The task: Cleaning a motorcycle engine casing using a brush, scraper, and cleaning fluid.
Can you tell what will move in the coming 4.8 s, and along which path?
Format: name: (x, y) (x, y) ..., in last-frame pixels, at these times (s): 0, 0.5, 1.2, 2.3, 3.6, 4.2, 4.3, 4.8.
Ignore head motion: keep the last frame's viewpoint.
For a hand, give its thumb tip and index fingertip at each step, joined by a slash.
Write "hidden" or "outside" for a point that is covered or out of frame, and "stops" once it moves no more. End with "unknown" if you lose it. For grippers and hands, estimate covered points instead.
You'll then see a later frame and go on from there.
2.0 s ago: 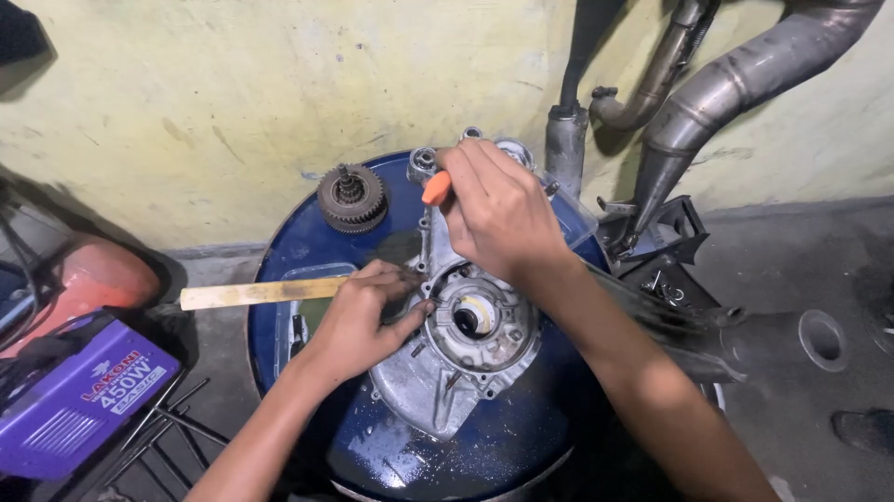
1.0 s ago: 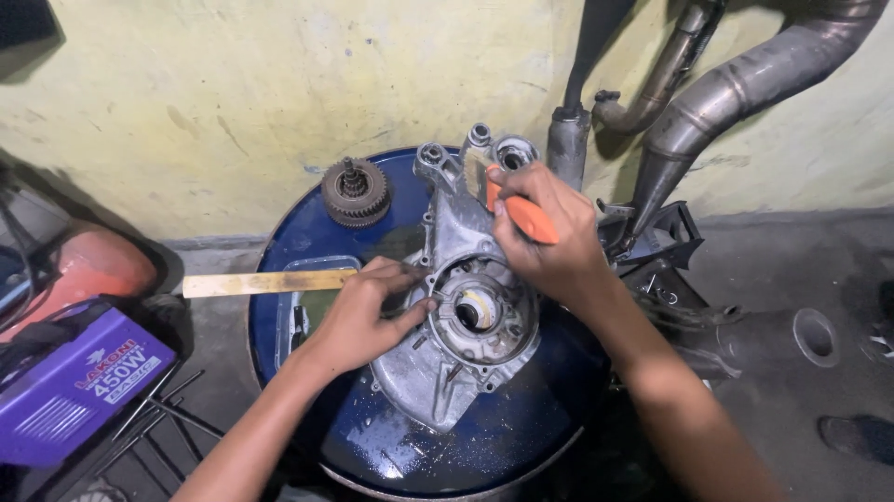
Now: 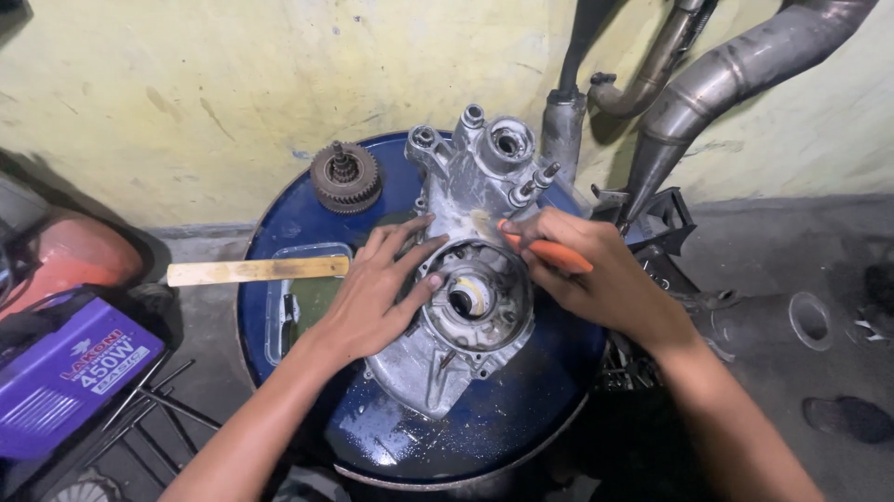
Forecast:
orange-handled paintbrush: (536, 248) (578, 277) (564, 254) (572, 269) (524, 312) (475, 268) (480, 267) (520, 271)
left hand: (436, 278)/(449, 243) (439, 274)/(453, 243) (441, 285)/(449, 247) (377, 287)/(375, 257) (387, 314)/(393, 274) (386, 314)/(392, 277) (387, 317)/(392, 278) (381, 319)/(385, 285)
right hand: (518, 252)/(525, 253) (552, 281)/(550, 276) (543, 261)/(563, 272) (549, 274)/(563, 283) (500, 321)/(499, 307) (461, 267)/(465, 259) (466, 272)/(470, 266) (504, 269)/(510, 267)

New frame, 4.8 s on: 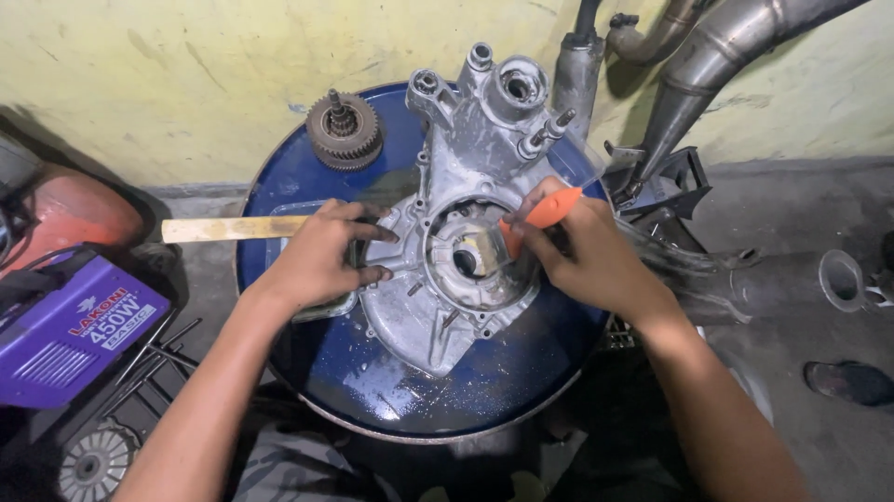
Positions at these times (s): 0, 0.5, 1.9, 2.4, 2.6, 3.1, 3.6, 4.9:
orange-handled paintbrush: (528, 226) (542, 217) (519, 211) (495, 211) (519, 202) (505, 202) (525, 193) (537, 211)
right hand: (512, 224)/(518, 222) (526, 210)/(532, 214) (492, 209)/(522, 211) (479, 208)/(509, 206) (505, 196)/(539, 209) (489, 201)/(506, 203) (512, 186)/(533, 196) (524, 195)/(531, 221)

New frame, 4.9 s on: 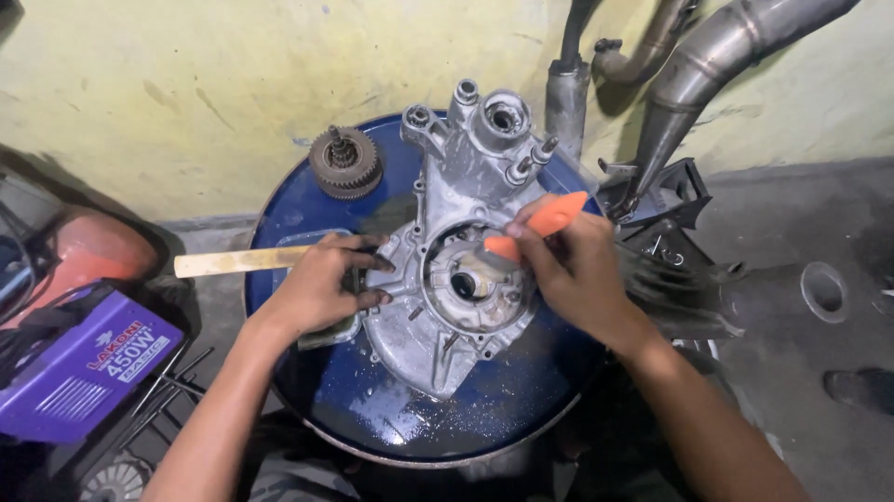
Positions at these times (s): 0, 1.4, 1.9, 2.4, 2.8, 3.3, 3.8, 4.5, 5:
orange-handled paintbrush: (527, 234) (513, 251) (493, 290) (463, 252) (529, 243) (489, 281) (478, 237) (504, 229) (518, 284)
left hand: (382, 298)/(386, 271) (382, 301)/(386, 271) (385, 300)/(386, 269) (382, 301)/(385, 269) (382, 305)/(387, 267) (367, 278)/(369, 234) (368, 280)/(369, 240) (376, 281)/(376, 244) (365, 287)/(364, 249)
right hand: (513, 220)/(521, 244) (507, 260)/(520, 261) (476, 295)/(480, 293) (447, 262)/(458, 266) (518, 257)/(527, 259) (471, 288)/(474, 287) (458, 239)/(476, 255) (480, 227)/(490, 240) (500, 286)/(504, 288)

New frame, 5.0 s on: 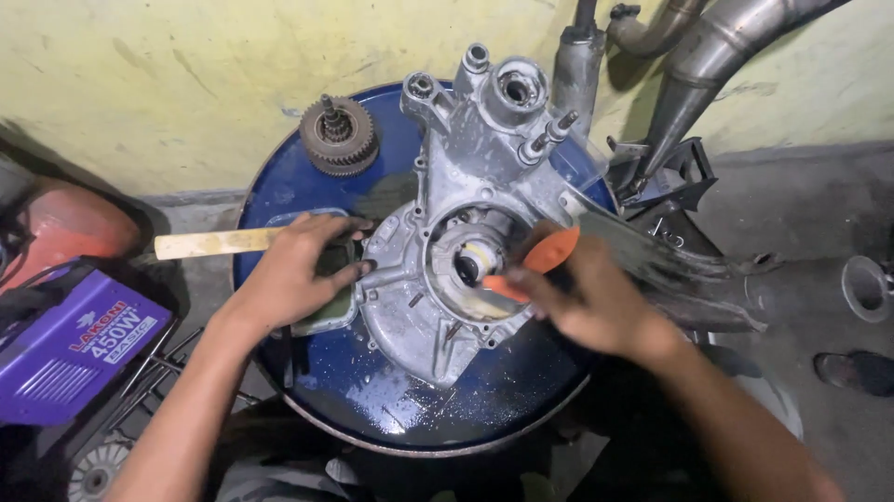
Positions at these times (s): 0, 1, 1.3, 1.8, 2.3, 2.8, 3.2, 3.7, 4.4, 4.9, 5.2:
orange-handled paintbrush: (528, 271) (549, 235) (474, 242) (549, 236) (510, 257) (548, 189) (504, 256) (538, 214) (518, 254) (508, 202) (459, 230)
left hand: (363, 271)/(361, 230) (367, 266)/(364, 228) (385, 261)/(381, 222) (374, 266)/(376, 224) (380, 265)/(380, 225) (387, 266)/(384, 217) (388, 272)/(381, 220) (388, 273)/(392, 218) (391, 270)/(390, 217) (390, 275)/(389, 226) (382, 285)/(382, 232)
right hand: (509, 273)/(512, 275) (499, 212)/(525, 267) (442, 200)/(461, 250) (508, 193)/(531, 250) (500, 202)/(487, 260) (505, 152)/(519, 212) (506, 203)/(506, 261) (487, 221)/(524, 256) (495, 224)/(531, 262) (462, 206)/(497, 239) (420, 242)/(472, 267)

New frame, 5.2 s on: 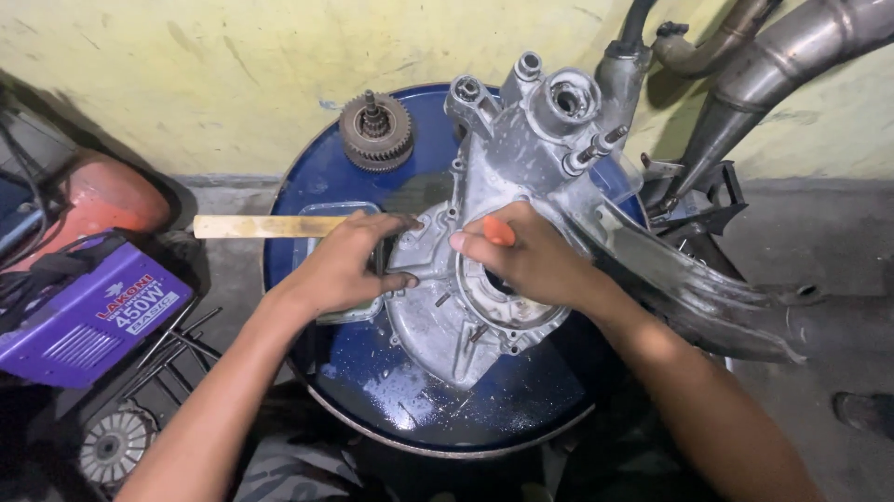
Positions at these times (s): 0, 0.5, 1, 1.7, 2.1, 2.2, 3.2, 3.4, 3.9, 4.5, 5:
orange-handled paintbrush: (497, 234) (546, 225) (582, 224) (518, 237) (539, 272) (545, 269) (512, 254) (543, 259) (594, 254) (547, 235) (570, 257)
left hand: (410, 281)/(414, 229) (408, 284)/(408, 228) (407, 284)/(405, 230) (406, 287)/(407, 229) (409, 284)/(408, 223) (408, 283)/(405, 224) (417, 286)/(408, 233) (413, 278)/(403, 234) (413, 260)/(413, 228) (419, 264)/(424, 232) (421, 261)/(426, 228)
right hand: (458, 243)/(507, 271) (497, 230)/(534, 264) (543, 197)/(560, 247) (468, 212)/(504, 257) (520, 243)/(541, 279) (531, 239)/(551, 274) (491, 223)/(485, 259) (527, 230)/(526, 271) (552, 234)/(579, 285) (590, 173)/(572, 230) (520, 269)/(565, 299)

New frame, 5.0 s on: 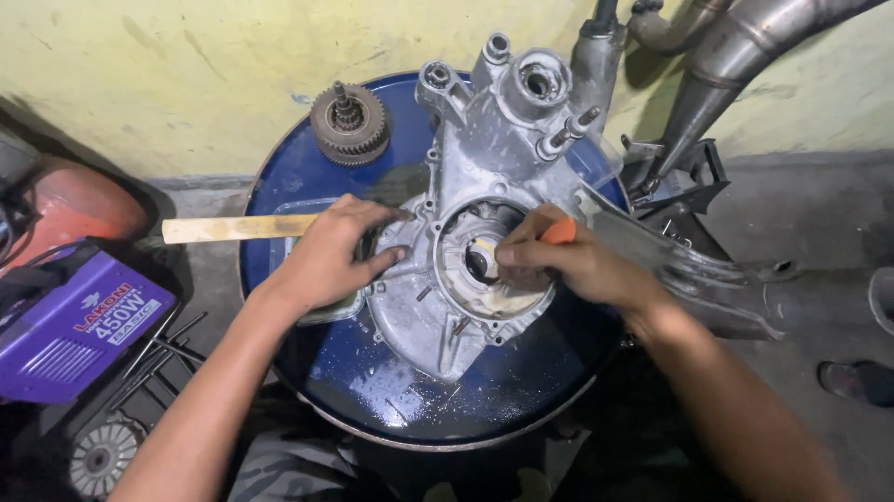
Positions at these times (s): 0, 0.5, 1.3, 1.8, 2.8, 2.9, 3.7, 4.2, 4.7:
orange-handled paintbrush: (546, 244) (492, 265) (507, 217) (378, 280) (488, 242) (554, 223) (586, 251) (558, 250) (581, 244)
left hand: (400, 255)/(403, 221) (371, 255)/(371, 220) (335, 233)/(333, 192) (307, 204)/(304, 174) (322, 211)/(318, 177) (325, 213)/(321, 179) (351, 217)/(351, 180) (343, 218)/(342, 181) (349, 221)/(346, 185)
right hand: (496, 258)/(543, 287) (453, 282)/(505, 292) (495, 188)/(500, 213) (376, 297)/(374, 278) (506, 236)/(528, 195) (590, 191)/(619, 160) (599, 254)/(602, 226) (549, 247)/(558, 231) (551, 202)/(585, 266)

